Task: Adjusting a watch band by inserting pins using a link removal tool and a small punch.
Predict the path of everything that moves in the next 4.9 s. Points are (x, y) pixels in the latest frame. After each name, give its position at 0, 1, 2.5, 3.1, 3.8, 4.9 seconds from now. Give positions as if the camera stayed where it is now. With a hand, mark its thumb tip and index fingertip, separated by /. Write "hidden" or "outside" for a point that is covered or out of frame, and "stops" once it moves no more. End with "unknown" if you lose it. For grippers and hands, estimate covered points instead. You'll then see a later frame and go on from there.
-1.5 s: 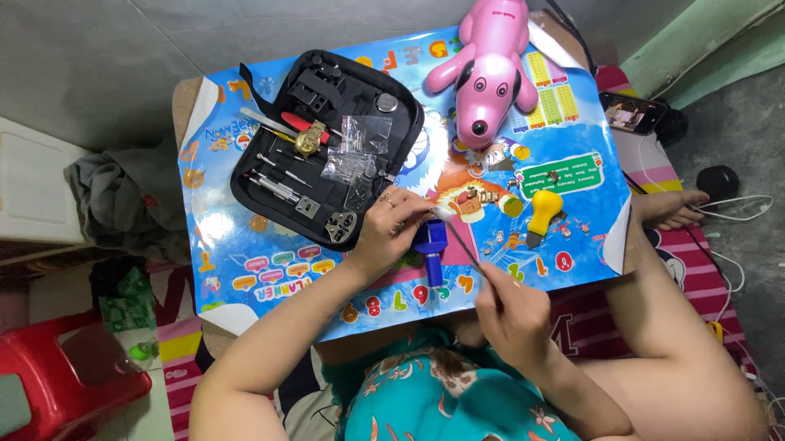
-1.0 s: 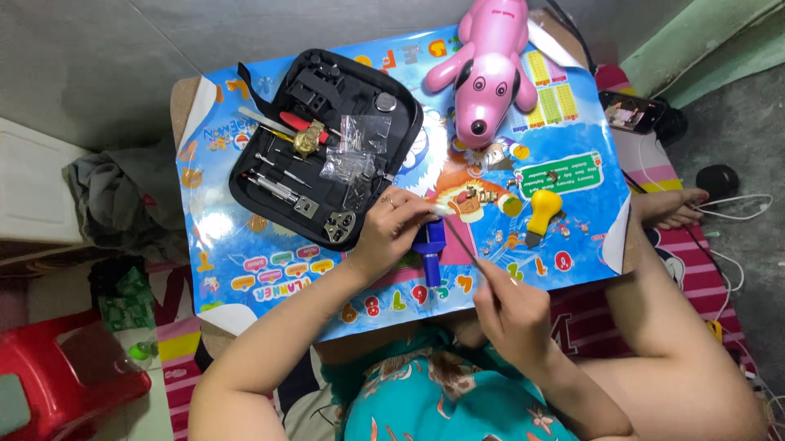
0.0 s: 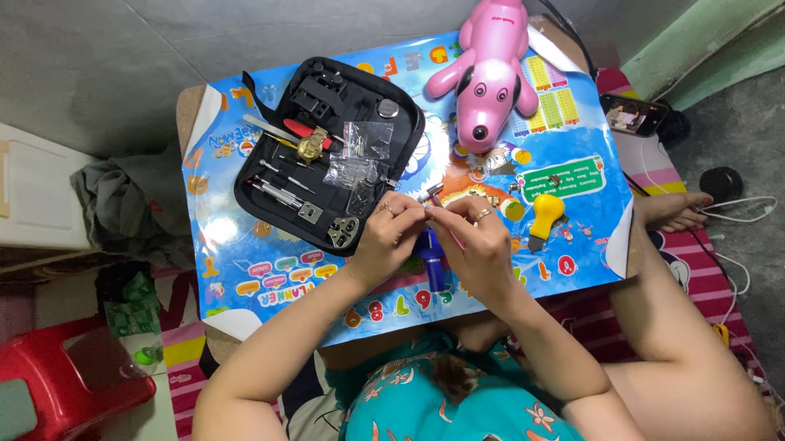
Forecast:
small metal watch band piece: (427, 211) (423, 213) (428, 212) (424, 218) (431, 218) (456, 215)
left hand: (425, 216)/(429, 219) (420, 217)/(418, 215) (431, 218)/(429, 213) (422, 230)/(421, 216) (426, 217)/(424, 217) (451, 241)/(458, 214)
right hand: (436, 216)/(428, 209) (446, 216)/(439, 208) (434, 212)/(427, 209) (474, 216)/(469, 210) (473, 229)/(467, 222) (463, 233)/(456, 238)

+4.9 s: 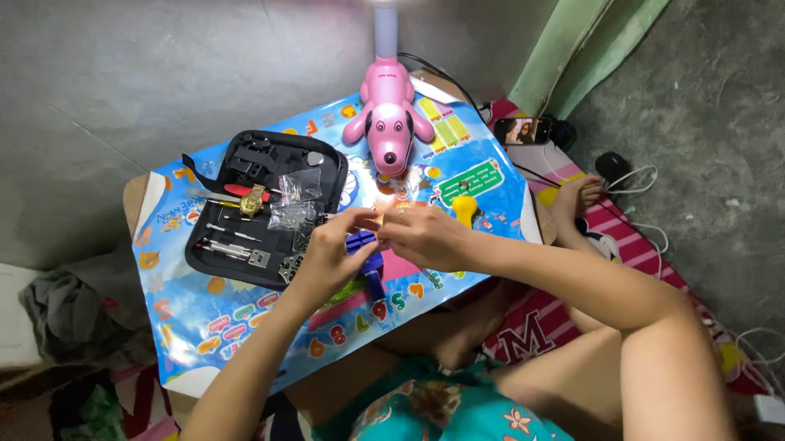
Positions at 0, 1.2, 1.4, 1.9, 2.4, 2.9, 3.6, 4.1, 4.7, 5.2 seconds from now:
small metal watch band piece: (379, 222) (369, 225) stops
left hand: (381, 244)/(379, 219) (374, 230)/(372, 220) (372, 229)/(371, 219) (370, 231)/(372, 223) (371, 232)/(372, 223) (373, 231)/(373, 225) (373, 234)/(375, 226) (374, 249)/(374, 236) (369, 250)/(369, 239) (364, 238)/(364, 234)
right hand: (389, 236)/(384, 241) (380, 217)/(364, 221) (379, 219)/(362, 217) (378, 220)/(364, 219) (377, 221)/(364, 220) (377, 224)/(366, 223) (376, 222)/(366, 218) (372, 235)/(369, 233) (376, 236)/(366, 237) (374, 228)/(364, 218)

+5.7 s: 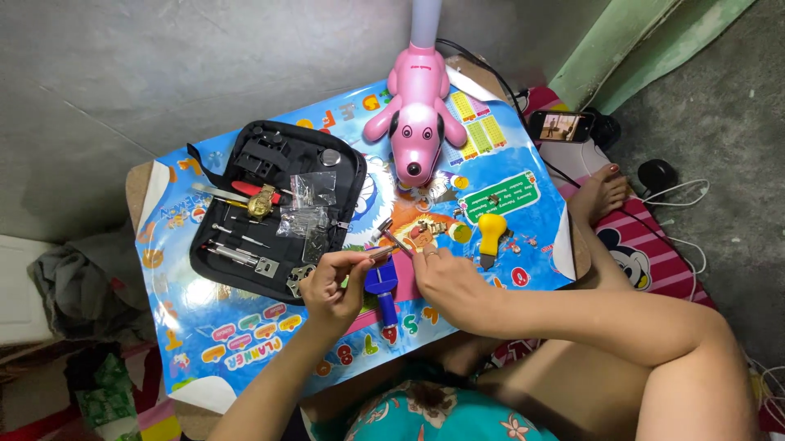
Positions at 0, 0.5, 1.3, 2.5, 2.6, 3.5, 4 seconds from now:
small metal watchmaker's hammer: (407, 250) (441, 268) (447, 274) (401, 225) (409, 219) (429, 255) (417, 262)
small metal watch band piece: (380, 254) (380, 254) (396, 270) (389, 246) (388, 244) (395, 260) (392, 260)
left hand: (366, 259)/(366, 257) (373, 257)/(372, 257) (387, 273)/(385, 269) (380, 257)/(374, 246) (378, 255)/(375, 249) (382, 265)/(382, 257) (382, 265)/(381, 259)
right hand: (430, 272)/(428, 269) (476, 269)/(459, 254) (461, 289)/(451, 272) (407, 234)/(402, 227) (410, 232)/(407, 226) (417, 252)/(415, 248) (410, 255)/(409, 250)

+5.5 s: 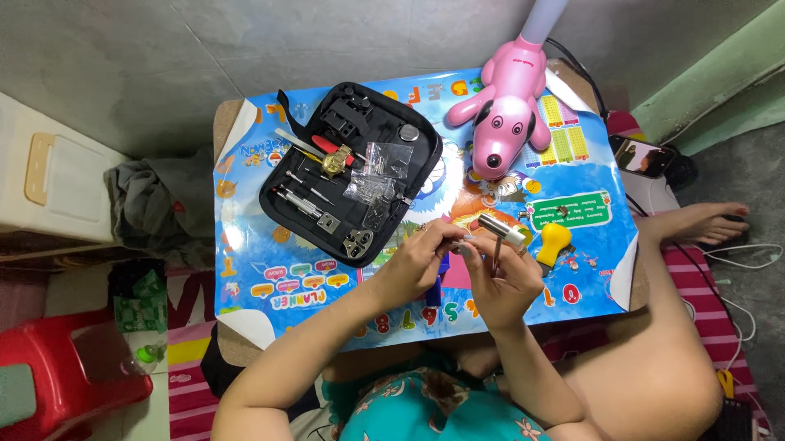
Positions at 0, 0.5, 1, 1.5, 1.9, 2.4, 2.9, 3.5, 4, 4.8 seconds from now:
small metal watchmaker's hammer: (498, 251) (500, 254) (493, 260) (493, 268) (499, 256) (464, 256) (467, 228) (470, 243) (470, 243) (481, 241)
small metal watch band piece: (456, 243) (455, 243) (454, 243) (455, 243) (443, 223) (438, 227) (457, 249) (475, 317) (481, 337) (399, 276)
left hand: (449, 244)/(467, 234) (450, 244)/(466, 234) (449, 245)/(461, 241) (445, 247)/(454, 243) (431, 224)/(435, 225) (431, 224)/(434, 225) (452, 248)/(451, 248) (440, 261)/(457, 278) (446, 287)/(457, 304) (398, 272)/(398, 272)
right hand: (464, 242)/(468, 239) (466, 242)/(470, 239) (467, 243)/(470, 241) (466, 242)/(467, 242) (503, 287)/(503, 276) (479, 285)/(480, 272) (463, 251)/(469, 225) (472, 323)/(476, 314) (477, 338)/(483, 329) (492, 279)/(491, 261)

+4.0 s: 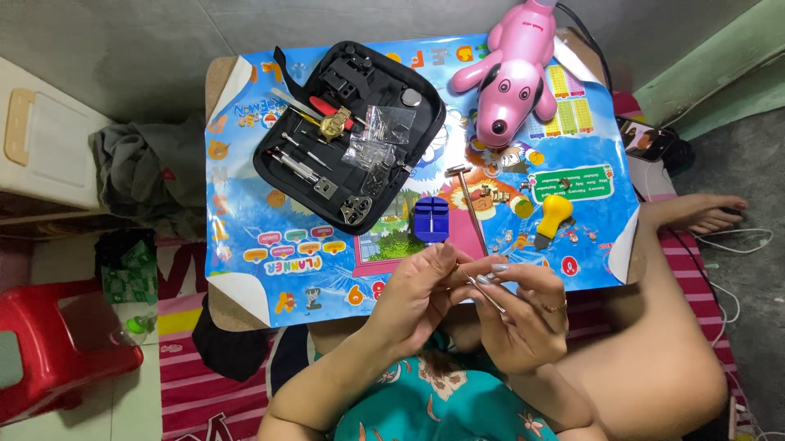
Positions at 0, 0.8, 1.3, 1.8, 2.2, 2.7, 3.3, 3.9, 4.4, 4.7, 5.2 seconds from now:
small metal watchmaker's hammer: (472, 211) (483, 206) (437, 283) (412, 265) (411, 273) (445, 214) (446, 204) (427, 232) stops
small metal watch band piece: (483, 294) (399, 239) (385, 250) (387, 243) (392, 245) (392, 248) (392, 251) (391, 254) (391, 250) stops
left hand: (449, 244)/(459, 263) (398, 235)/(398, 235) (390, 250)/(377, 221) (387, 250)/(377, 219) (389, 251)/(378, 223) (393, 249)/(394, 248) stops
right hand: (480, 295)/(485, 286) (492, 247)/(492, 229) (457, 317)/(450, 303) (447, 313)/(443, 301) (448, 312)/(439, 304) (457, 222)/(457, 218) (456, 223)/(458, 222) (418, 237)/(410, 230) (396, 247)/(391, 244) stops

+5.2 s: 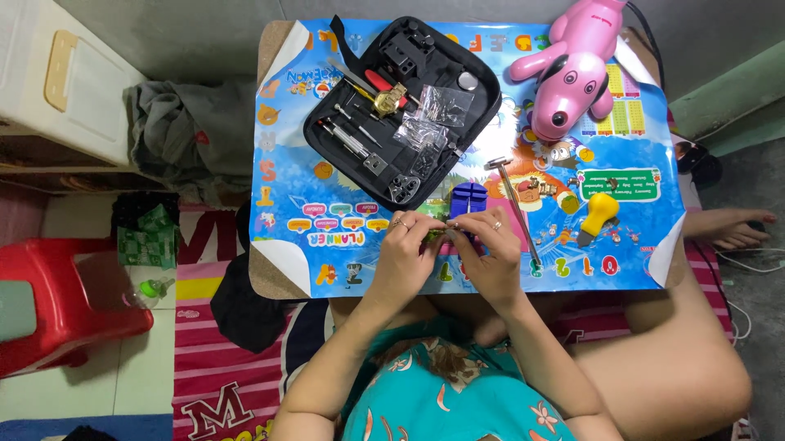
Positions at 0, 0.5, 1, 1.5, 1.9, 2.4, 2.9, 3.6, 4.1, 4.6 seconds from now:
small metal watchmaker's hammer: (516, 211) (516, 211) (516, 207) (524, 254) (511, 279) (525, 243) (457, 209) (453, 207) (449, 207) (449, 214)
left hand: (445, 235)/(442, 229) (443, 231)/(445, 235) (444, 231)/(445, 236) (441, 235)/(446, 235) (441, 236)/(444, 236) (441, 234)/(443, 233) (439, 231)/(441, 231) (437, 234)/(433, 215) (438, 234)/(434, 218) (440, 233)/(445, 235)
right hand: (451, 227)/(447, 225) (449, 232)/(449, 225) (531, 243)/(532, 226) (532, 291)/(535, 275) (516, 312)/(511, 295) (531, 281)/(532, 271) (448, 242)/(455, 228) (456, 227)/(454, 227) (455, 228)/(454, 229) (459, 235)/(456, 234)

